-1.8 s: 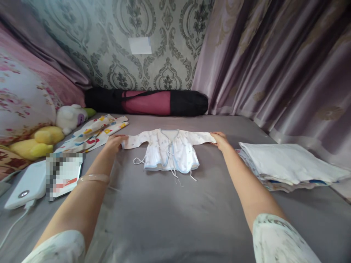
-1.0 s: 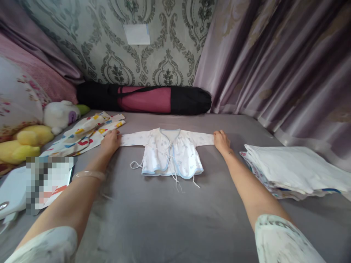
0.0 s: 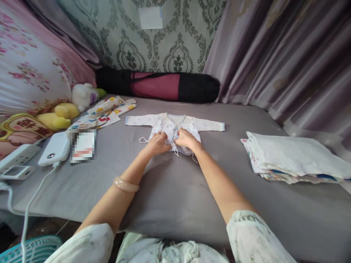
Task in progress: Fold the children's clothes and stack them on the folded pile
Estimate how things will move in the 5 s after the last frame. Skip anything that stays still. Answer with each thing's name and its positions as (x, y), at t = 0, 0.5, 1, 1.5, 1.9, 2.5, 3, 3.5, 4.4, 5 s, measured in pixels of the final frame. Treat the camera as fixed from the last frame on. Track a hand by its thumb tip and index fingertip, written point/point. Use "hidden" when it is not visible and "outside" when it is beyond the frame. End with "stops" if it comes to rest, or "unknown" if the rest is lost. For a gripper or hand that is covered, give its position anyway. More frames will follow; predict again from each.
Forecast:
left hand: (169, 146)/(167, 140) (167, 138)/(167, 140) (168, 138)/(167, 140) (167, 137)/(167, 139) (168, 137)/(167, 140) (175, 139)/(177, 142) (182, 159)/(178, 154) (150, 149)/(147, 140) (151, 146)/(154, 138) (151, 149)/(154, 146)
right hand: (175, 141)/(177, 134) (177, 137)/(178, 135) (176, 139)/(178, 136) (180, 144)/(178, 137) (180, 137)/(179, 139) (175, 128)/(174, 130) (173, 133)/(171, 134) unknown

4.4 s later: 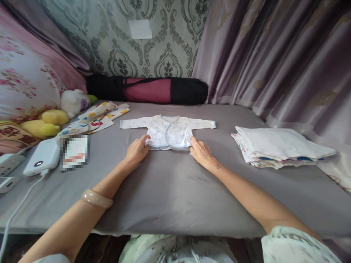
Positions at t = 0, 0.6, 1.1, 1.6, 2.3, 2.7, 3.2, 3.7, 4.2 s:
left hand: (147, 146)/(150, 139) (147, 148)/(150, 147) (170, 134)/(167, 134) (168, 134)/(167, 137) (166, 136)/(166, 137) (167, 136)/(166, 137) (166, 135)/(165, 137) (164, 135)/(164, 133) (168, 133)/(169, 130)
right hand: (192, 147)/(190, 142) (196, 148)/(192, 147) (183, 146)/(177, 142) (170, 120)/(171, 122) (173, 120)/(171, 121) (175, 125)/(174, 124) (174, 123)/(172, 123) (171, 123)/(175, 118) (179, 123)/(176, 118)

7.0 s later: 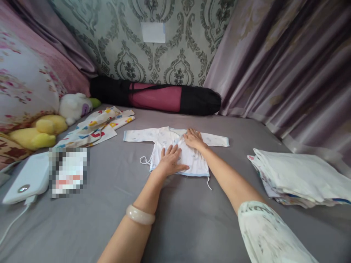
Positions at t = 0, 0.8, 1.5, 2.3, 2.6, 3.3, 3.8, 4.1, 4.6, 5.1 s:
left hand: (188, 166)/(182, 151) (184, 159)/(171, 145) (178, 153)/(169, 144) (167, 144)/(166, 139) (150, 153)/(149, 153) (139, 157)/(133, 158) (146, 138)/(144, 137) (166, 144)/(170, 137) (183, 157)/(179, 146) (189, 147)/(186, 139)
right hand: (184, 133)/(186, 130) (173, 134)/(172, 129) (172, 125)/(170, 123) (175, 134)/(172, 127) (180, 152)/(178, 143) (181, 158)/(178, 150) (206, 146)/(203, 140) (205, 148)/(201, 144) (189, 159)/(190, 150) (194, 140)/(195, 134)

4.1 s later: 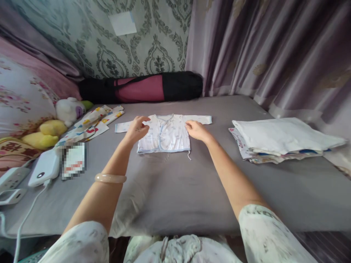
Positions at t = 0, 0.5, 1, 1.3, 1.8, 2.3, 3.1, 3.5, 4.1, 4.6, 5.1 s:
left hand: (148, 127)/(152, 121) (168, 138)/(165, 130) (174, 129)/(172, 123) (174, 130)/(172, 123) (174, 131)/(172, 124) (183, 124)/(184, 120) (189, 126)/(185, 117) (186, 125)/(183, 118) (161, 120)/(160, 115) (163, 118)/(166, 118) (160, 119)/(162, 117)
right hand: (186, 127)/(184, 124) (173, 139)/(175, 131) (178, 122)/(180, 117) (178, 123)/(180, 118) (209, 118)/(210, 117) (210, 118)/(212, 117) (202, 104)/(201, 105) (187, 105)/(185, 106) (176, 110)/(177, 110) (195, 103)/(188, 106) (175, 120)/(178, 114)

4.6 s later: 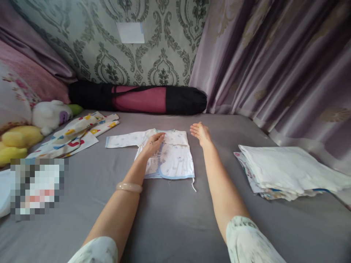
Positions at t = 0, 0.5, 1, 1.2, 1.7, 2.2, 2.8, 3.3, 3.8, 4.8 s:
left hand: (164, 136)/(167, 135) (161, 136)/(162, 133) (159, 140)/(162, 134) (159, 141)/(163, 137) (155, 137)/(156, 135) (148, 137)/(148, 134) (127, 135)/(128, 134) (113, 141)/(106, 141) unknown
right hand: (200, 122)/(191, 124) (177, 138)/(180, 131) (175, 139)/(180, 132) (175, 139)/(180, 132) (171, 138)/(177, 132) (159, 137)/(161, 131) (149, 136)/(152, 130) (143, 139)/(147, 131) (143, 139)/(145, 132) (172, 133)/(168, 131)

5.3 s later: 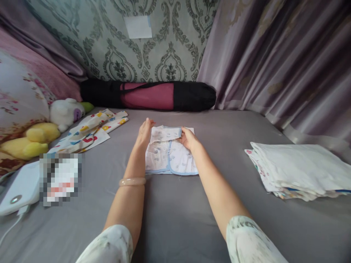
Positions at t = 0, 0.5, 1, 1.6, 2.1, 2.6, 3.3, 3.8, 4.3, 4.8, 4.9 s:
left hand: (149, 118)/(155, 121) (157, 139)/(160, 129) (157, 135)/(159, 127) (169, 135)/(167, 129) (169, 132)/(165, 127) (166, 132)/(163, 127) (162, 133)/(158, 128) (173, 158)/(173, 148) (170, 160)/(169, 147) (160, 164)/(160, 152) (160, 164)/(160, 152)
right hand: (181, 128)/(176, 128) (182, 133)/(181, 124) (183, 136)/(181, 125) (171, 137)/(170, 131) (175, 134)/(176, 127) (178, 132)/(180, 126) (184, 135)/(185, 129) (178, 156)/(178, 144) (172, 187)/(170, 169) (190, 166)/(187, 154) (190, 166)/(187, 154)

